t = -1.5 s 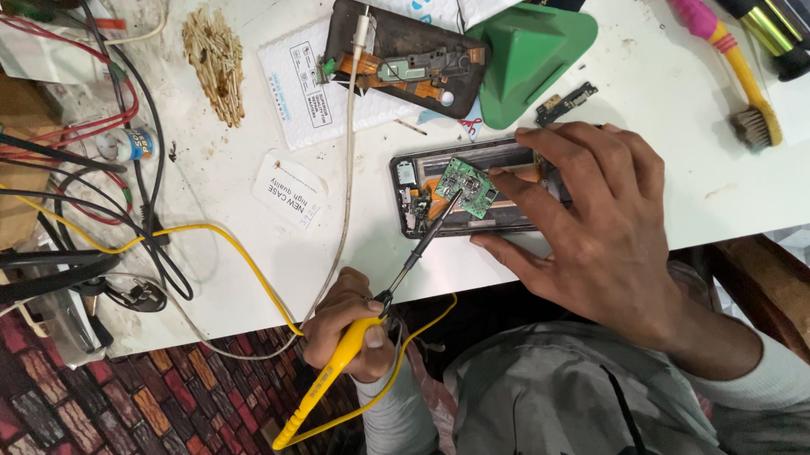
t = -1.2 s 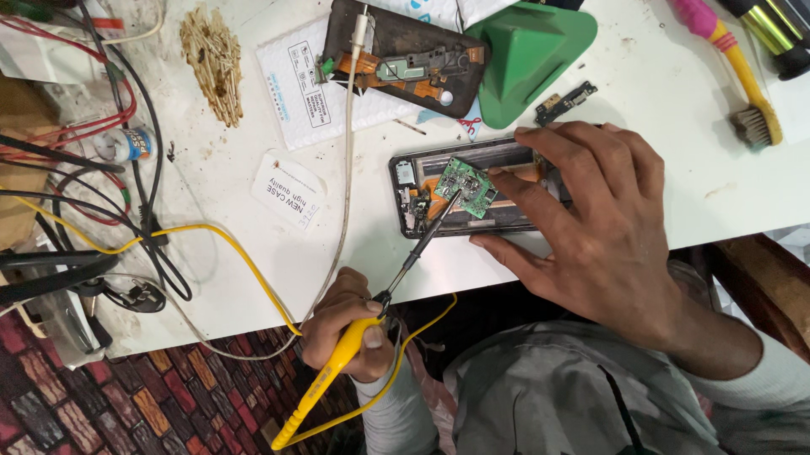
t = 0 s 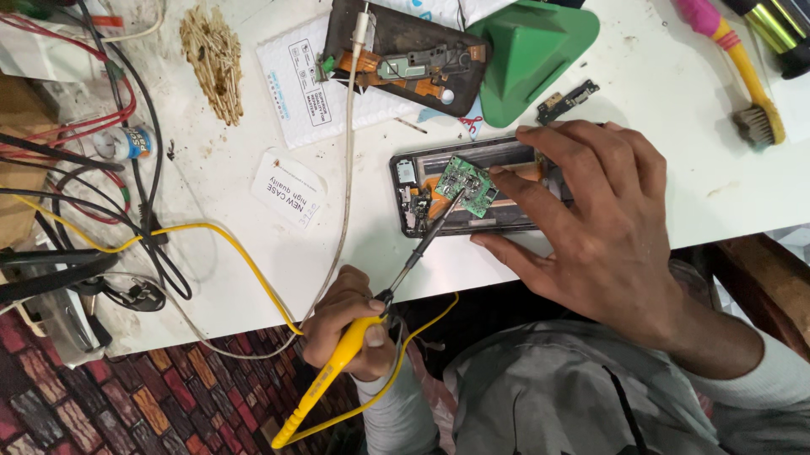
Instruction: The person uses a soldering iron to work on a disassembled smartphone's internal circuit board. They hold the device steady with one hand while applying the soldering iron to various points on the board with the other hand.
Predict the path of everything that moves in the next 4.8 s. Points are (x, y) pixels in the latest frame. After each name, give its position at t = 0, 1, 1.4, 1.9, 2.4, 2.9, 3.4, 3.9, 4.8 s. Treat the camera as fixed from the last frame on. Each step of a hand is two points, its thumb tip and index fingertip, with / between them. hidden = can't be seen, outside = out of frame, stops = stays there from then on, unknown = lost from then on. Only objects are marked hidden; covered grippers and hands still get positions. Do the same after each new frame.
left hand: (373, 319)/(369, 298) (372, 324)/(367, 300) (356, 335)/(352, 315) (373, 325)/(371, 300) (379, 316)/(373, 295) stops

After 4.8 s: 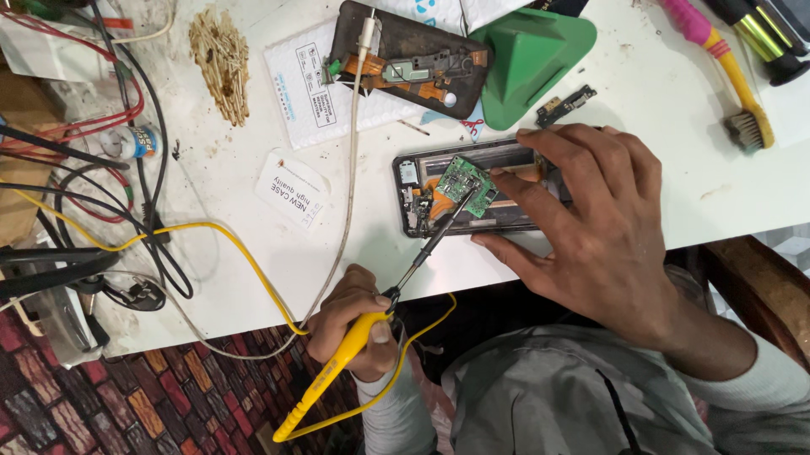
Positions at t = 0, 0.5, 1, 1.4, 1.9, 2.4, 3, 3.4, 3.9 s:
left hand: (380, 315)/(375, 295) (381, 316)/(375, 295) (382, 313)/(376, 294) (347, 341)/(351, 304) (347, 312)/(349, 289) (360, 302)/(360, 273) (380, 298)/(379, 276) (388, 304)/(387, 282) (391, 308)/(386, 281)
right hand: (481, 247)/(507, 186) (482, 248)/(507, 187) (483, 246)/(508, 186) (487, 242)/(510, 183) (510, 257)/(551, 169) (530, 238)/(568, 169) (519, 248)/(544, 177) (522, 245)/(537, 175) (516, 243)/(534, 174)

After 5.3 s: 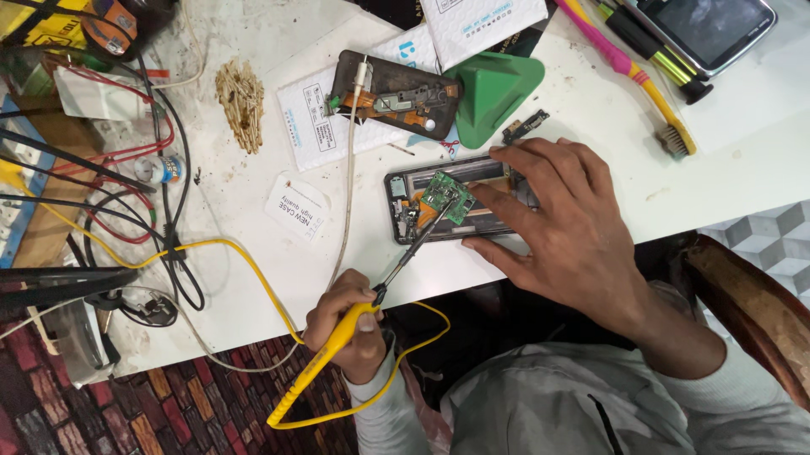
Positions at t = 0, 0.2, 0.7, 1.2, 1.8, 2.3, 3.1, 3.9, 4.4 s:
left hand: (367, 305)/(366, 291) (368, 303)/(366, 290) (371, 302)/(366, 291) (348, 313)/(348, 282) (375, 310)/(373, 302) (373, 304)/(376, 296) stops

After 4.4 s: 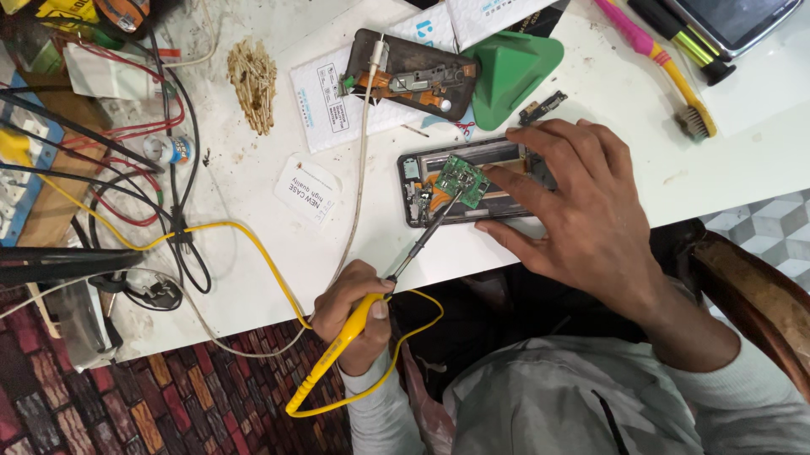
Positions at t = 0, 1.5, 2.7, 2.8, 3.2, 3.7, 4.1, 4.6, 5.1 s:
left hand: (382, 290)/(382, 281) (378, 283)/(369, 281) (366, 294)/(354, 280) (365, 292)/(351, 283) (366, 292)/(362, 276) stops

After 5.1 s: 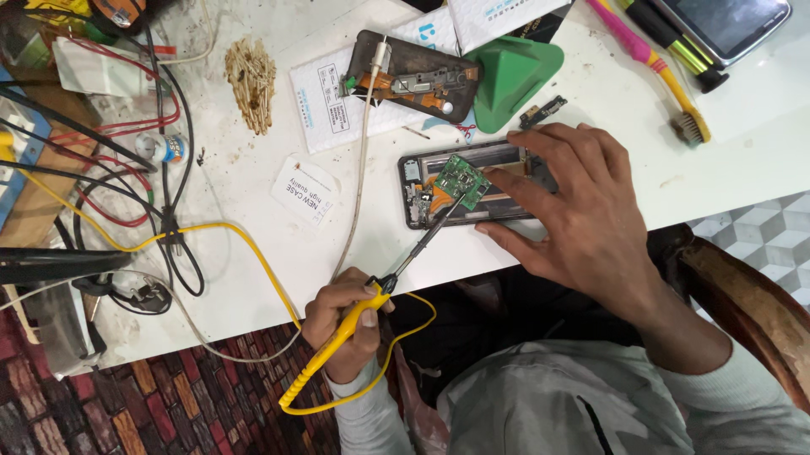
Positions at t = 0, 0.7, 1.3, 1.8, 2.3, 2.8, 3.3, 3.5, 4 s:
left hand: (372, 303)/(367, 289) (369, 292)/(351, 277) (338, 318)/(319, 302) (342, 318)/(324, 300) (353, 324)/(338, 305) (371, 317)/(350, 308) stops
right hand: (485, 232)/(495, 176) (489, 239)/(506, 181) (487, 221)/(507, 182) (485, 222)/(501, 179) (498, 223)/(493, 175) (513, 218)/(504, 174) (501, 224)/(499, 176) (503, 219)/(497, 172) (507, 220)/(500, 174)

